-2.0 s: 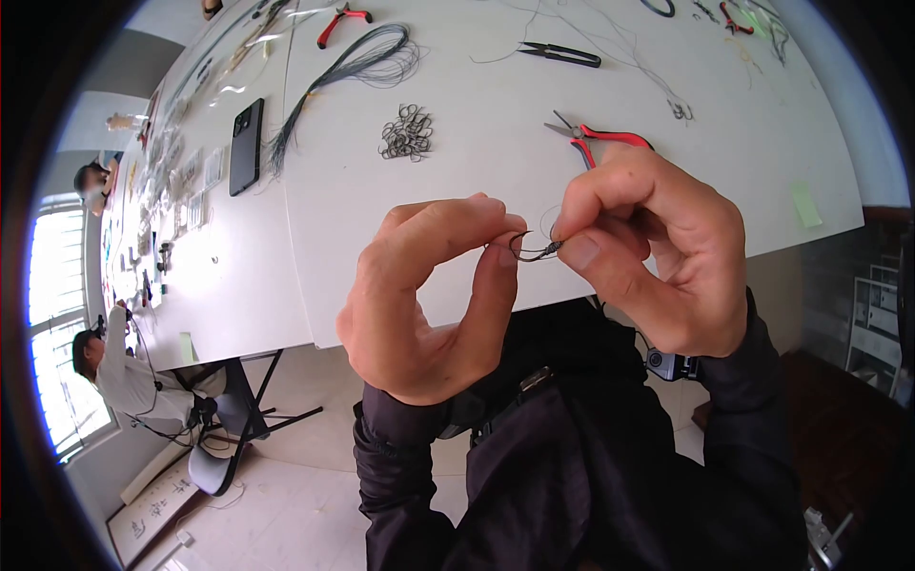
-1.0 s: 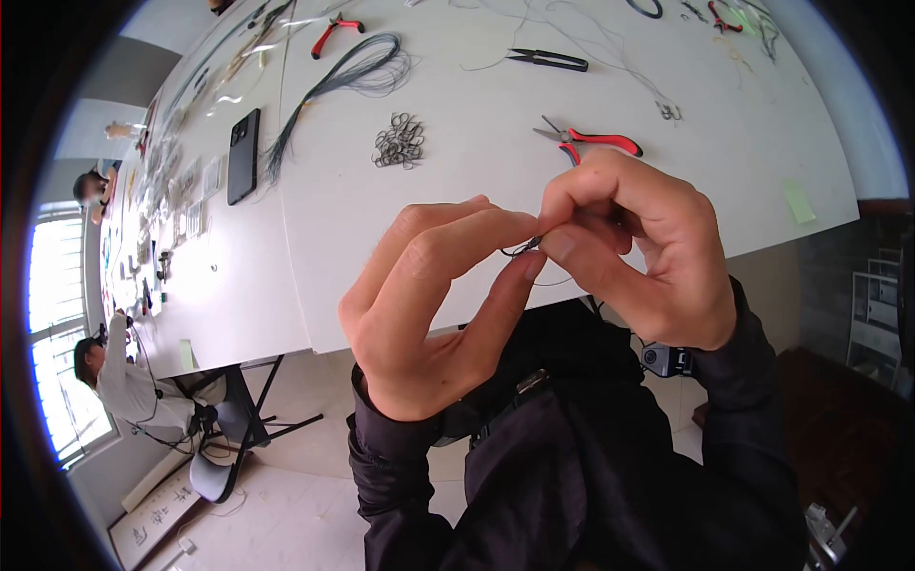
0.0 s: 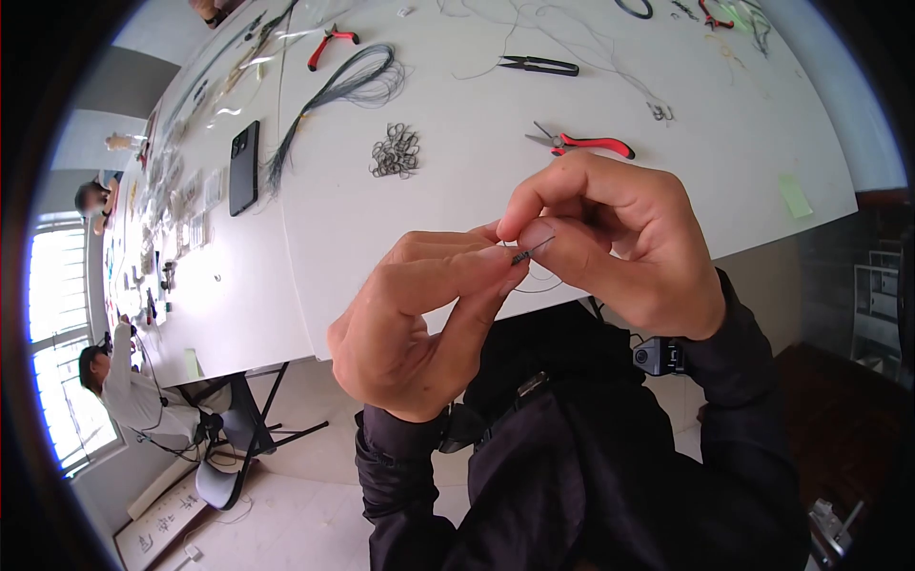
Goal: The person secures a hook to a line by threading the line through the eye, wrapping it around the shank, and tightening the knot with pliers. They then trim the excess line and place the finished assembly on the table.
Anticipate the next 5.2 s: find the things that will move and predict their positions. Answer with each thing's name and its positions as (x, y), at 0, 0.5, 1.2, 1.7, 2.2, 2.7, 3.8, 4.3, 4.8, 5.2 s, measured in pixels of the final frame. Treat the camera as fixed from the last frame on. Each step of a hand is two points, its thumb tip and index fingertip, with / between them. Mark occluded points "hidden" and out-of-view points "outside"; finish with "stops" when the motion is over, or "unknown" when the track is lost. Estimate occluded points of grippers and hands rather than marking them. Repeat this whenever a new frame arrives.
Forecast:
small dark fishing hook: (518, 258) (488, 235) (476, 215) (490, 228) (493, 237) (478, 233) (380, 165) (387, 175) (369, 166) (326, 170)
thin dark fishing line: (538, 290) (516, 282) (516, 280) (513, 274) (513, 288) (510, 256) (452, 213) (433, 218) (447, 211) (452, 207)
red and black flat-nose pliers: (570, 144) (570, 144) (570, 144) (570, 144) (570, 144) (570, 144) (604, 95) (557, 142) (527, 128) (671, 185)
left hand: (513, 264)/(484, 254) (483, 246)/(452, 238) (465, 222)/(449, 217) (482, 232)/(461, 228) (487, 239)/(467, 236) (468, 231)/(456, 228) (366, 176)/(397, 169) (366, 180)/(387, 174) (347, 171)/(372, 166) (318, 176)/(339, 174)
right hand: (532, 240)/(515, 235) (531, 253)/(515, 236) (521, 240)/(514, 238) (530, 224)/(520, 218) (525, 236)/(515, 239) (592, 157)/(594, 122) (663, 168)/(585, 80) (556, 227)/(509, 146) (533, 209)/(496, 160) (689, 268)/(612, 186)

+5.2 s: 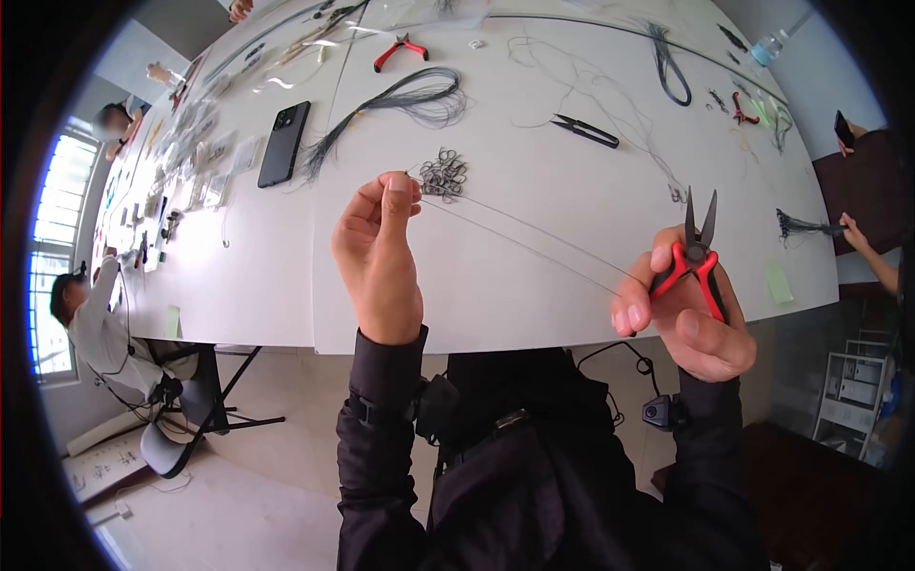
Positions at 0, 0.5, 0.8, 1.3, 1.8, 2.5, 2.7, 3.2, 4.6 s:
small dark fishing hook: (405, 176) (450, 185) (542, 233) (563, 264) (558, 263) (551, 258) (537, 251) (524, 245) (509, 221)
thin dark fishing line: (526, 243) (566, 243) (595, 266) (570, 291) (566, 289) (562, 287) (554, 284) (570, 240) (529, 217)
red and black flat-nose pliers: (693, 264) (680, 251) (702, 234) (632, 286) (630, 294) (628, 294) (636, 293) (685, 274) (565, 212)
left hand: (398, 178)/(412, 182) (438, 187)/(455, 190) (534, 234)/(531, 232) (544, 266)/(543, 258) (542, 265)/(539, 253) (534, 257)/(531, 250) (527, 252)/(519, 247) (513, 246)/(509, 239) (502, 227)/(497, 225)
right hand: (697, 323)/(649, 256) (679, 285)/(657, 247) (696, 247)/(689, 219) (640, 320)/(629, 281) (635, 316)/(625, 291) (630, 320)/(626, 298) (639, 318)/(634, 297) (685, 288)/(682, 280) (526, 265)/(541, 221)

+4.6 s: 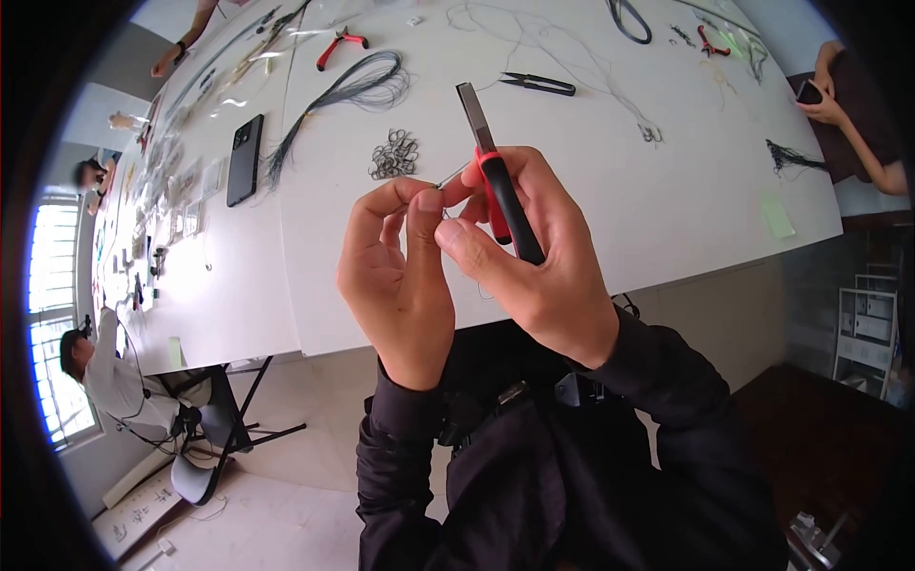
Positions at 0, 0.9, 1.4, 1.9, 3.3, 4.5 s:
small dark fishing hook: (436, 187) (353, 175) (397, 183) (445, 209) (452, 251) (438, 238)
thin dark fishing line: (453, 178) (480, 200) (468, 223) (469, 230) (471, 253) (545, 173)
red and black flat-nose pliers: (490, 164) (607, 166) (554, 216) (561, 206) (561, 254) (696, 158)
left hand: (428, 195)/(427, 194) (339, 186)/(368, 188) (380, 183)/(402, 181) (436, 206)/(441, 212) (441, 251)/(440, 245) (432, 236)/(435, 236)
right hand: (452, 230)/(466, 180) (624, 199)/(580, 182) (572, 237)/(537, 231) (568, 239)/(563, 200) (562, 283)/(565, 246) (693, 170)/(694, 167)

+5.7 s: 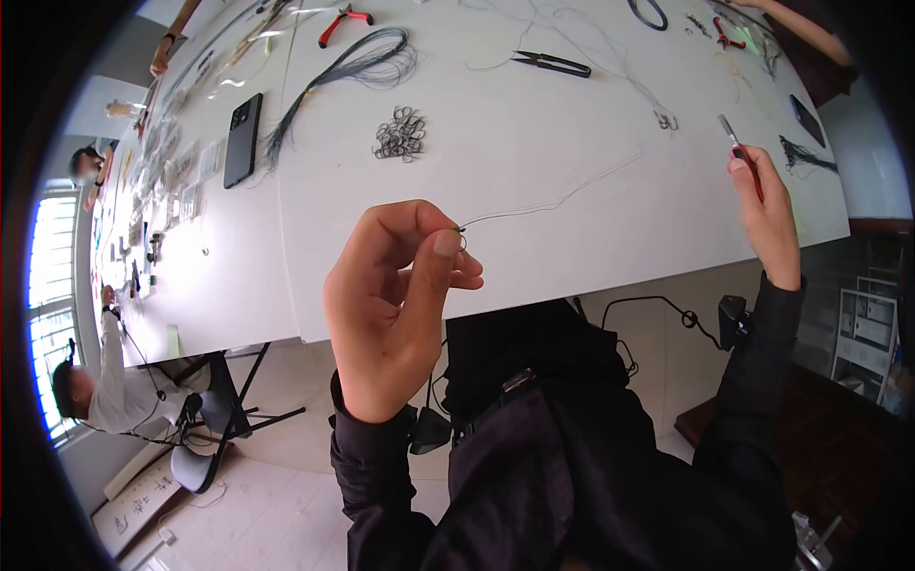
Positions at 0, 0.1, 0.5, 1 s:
small dark fishing hook: (459, 230) (472, 234) (524, 259) (511, 270)
thin dark fishing line: (552, 206) (550, 239) (535, 254) (524, 262)
red and black flat-nose pliers: (741, 153) (735, 149) (585, 190) (576, 190)
left hand: (447, 227)/(448, 226) (458, 234)/(451, 228) (504, 272)/(499, 253) (501, 286)/(493, 256)
right hand: (734, 162)/(734, 163) (733, 170)/(724, 157) (553, 263)/(556, 216) (542, 263)/(544, 216)

